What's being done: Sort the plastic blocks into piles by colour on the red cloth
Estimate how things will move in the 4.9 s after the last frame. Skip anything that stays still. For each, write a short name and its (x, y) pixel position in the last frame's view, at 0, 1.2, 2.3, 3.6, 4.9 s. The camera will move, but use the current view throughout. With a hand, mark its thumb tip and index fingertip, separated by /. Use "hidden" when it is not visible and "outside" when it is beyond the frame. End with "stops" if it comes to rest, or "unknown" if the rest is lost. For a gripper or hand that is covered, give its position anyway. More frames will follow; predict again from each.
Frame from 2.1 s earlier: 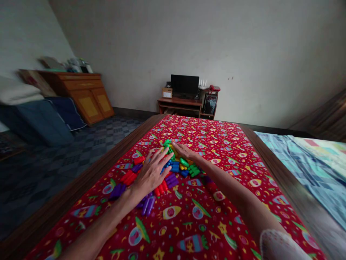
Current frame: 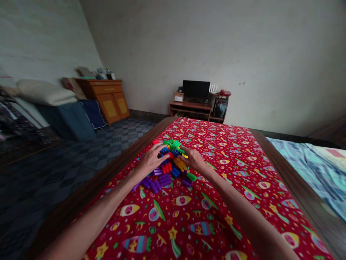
heap of mixed-colour plastic blocks: (169, 164) (170, 170) (171, 171) (174, 176) (182, 172)
left hand: (167, 155)/(167, 147) (164, 163)/(165, 151) unknown
right hand: (178, 157)/(179, 150) (183, 167)/(182, 157) (188, 180)/(186, 165) (171, 149)/(172, 156) (190, 138)/(187, 143)

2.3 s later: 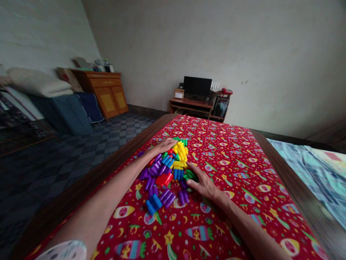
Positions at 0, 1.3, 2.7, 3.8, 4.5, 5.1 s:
heap of mixed-colour plastic blocks: (169, 171) (173, 176) (180, 172) (198, 182) (201, 185) (203, 170)
right hand: (187, 181)/(185, 165) (170, 148)/(170, 155) (189, 137)/(187, 142) (239, 155)/(227, 155) (229, 157)/(215, 160) (232, 157)/(217, 155)

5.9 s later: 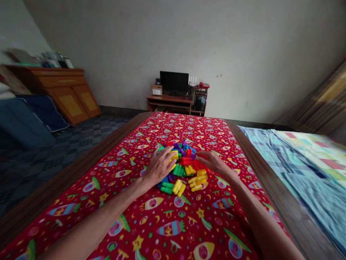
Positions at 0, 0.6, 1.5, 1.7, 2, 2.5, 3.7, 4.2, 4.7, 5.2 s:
yellow plastic block: hidden (197, 157) (227, 149) (226, 147) (230, 147) stops
yellow plastic block: (190, 170) (190, 170) (190, 170) (190, 170) (190, 170) (190, 170) (233, 149) (231, 150) stops
yellow plastic block: hidden (202, 180) (202, 180) (202, 180) (202, 180) (202, 180) (202, 180) (202, 180) (202, 180) (201, 171)
left hand: (174, 159)/(177, 155) (163, 155)/(168, 152) stops
right hand: (197, 158)/(194, 158) (198, 162)/(195, 160) (231, 152)/(232, 151) (224, 152)/(222, 155) (225, 152)/(222, 150) (230, 153)/(227, 151) (232, 149)/(232, 145) (216, 151)/(215, 150) (197, 165)/(191, 157) (199, 175)/(194, 171)

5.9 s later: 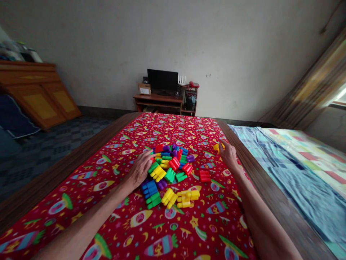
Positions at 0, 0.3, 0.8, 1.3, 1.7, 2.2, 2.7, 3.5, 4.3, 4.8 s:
yellow plastic block: (158, 174) (158, 174) (157, 174) (198, 157) (221, 147) (220, 147) (220, 147) hidden hidden hidden
yellow plastic block: (164, 164) (164, 164) (164, 164) (164, 164) (164, 164) (164, 164) (167, 172) (210, 139) (216, 145) (216, 145)
right hand: (218, 144)/(216, 141) (185, 171)/(179, 168) (162, 180)/(158, 175) unknown

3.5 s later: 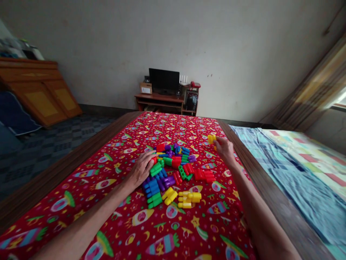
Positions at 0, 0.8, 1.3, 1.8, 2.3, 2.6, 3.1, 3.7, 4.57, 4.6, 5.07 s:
heap of mixed-colour plastic blocks: (170, 173) (170, 173) (170, 173) (170, 173) (170, 173) (170, 173) (165, 176) (158, 181) (159, 183) (159, 184) (159, 187)
yellow plastic block: (211, 139) (218, 146) (218, 146) hidden hidden hidden hidden hidden hidden hidden hidden
yellow plastic block: (169, 196) (169, 196) (169, 196) (193, 145) (221, 148) (221, 147) (220, 147) hidden hidden hidden hidden
blue plastic block: hidden hidden hidden hidden hidden hidden hidden hidden (173, 147) (175, 146) (158, 161)
left hand: (153, 160)/(158, 157) (153, 160)/(158, 157) (153, 161)/(158, 157) (153, 161)/(158, 157) (153, 160)/(158, 157) (153, 160)/(158, 157) (147, 157)/(153, 149) (137, 151)/(145, 150) (144, 153)/(149, 152) (144, 153)/(149, 152) (163, 161)/(165, 159)
right hand: (214, 140)/(212, 141) (222, 142)/(218, 142) (175, 191)/(171, 185) (196, 148)/(196, 152) (225, 143)/(224, 144) (218, 140)/(215, 140) (174, 161)/(170, 154) (192, 182)/(191, 169) (178, 151)/(178, 153) (180, 151)/(180, 153) (170, 161)/(168, 162)

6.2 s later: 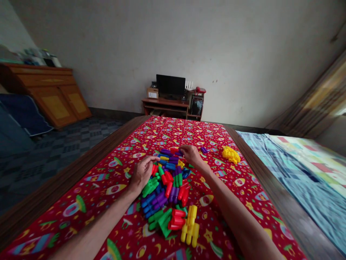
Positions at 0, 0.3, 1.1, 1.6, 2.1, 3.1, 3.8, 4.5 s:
purple plastic block: (174, 159) (174, 165) (211, 150) stops
purple plastic block: hidden hidden (169, 153) (167, 152) (185, 149) hidden hidden hidden
purple plastic block: hidden hidden (179, 161) (179, 161) (179, 161) (179, 161) (194, 150) hidden
left hand: (152, 162)/(159, 161) (170, 167)/(170, 159) (162, 162)/(164, 156) (160, 162)/(164, 165) stops
right hand: (181, 151)/(177, 152) (174, 160)/(169, 161) (215, 150)/(212, 149) (169, 155)/(165, 151) (184, 149)/(181, 147) (203, 156)/(197, 156) (198, 153)/(196, 152) (193, 148)/(191, 150)

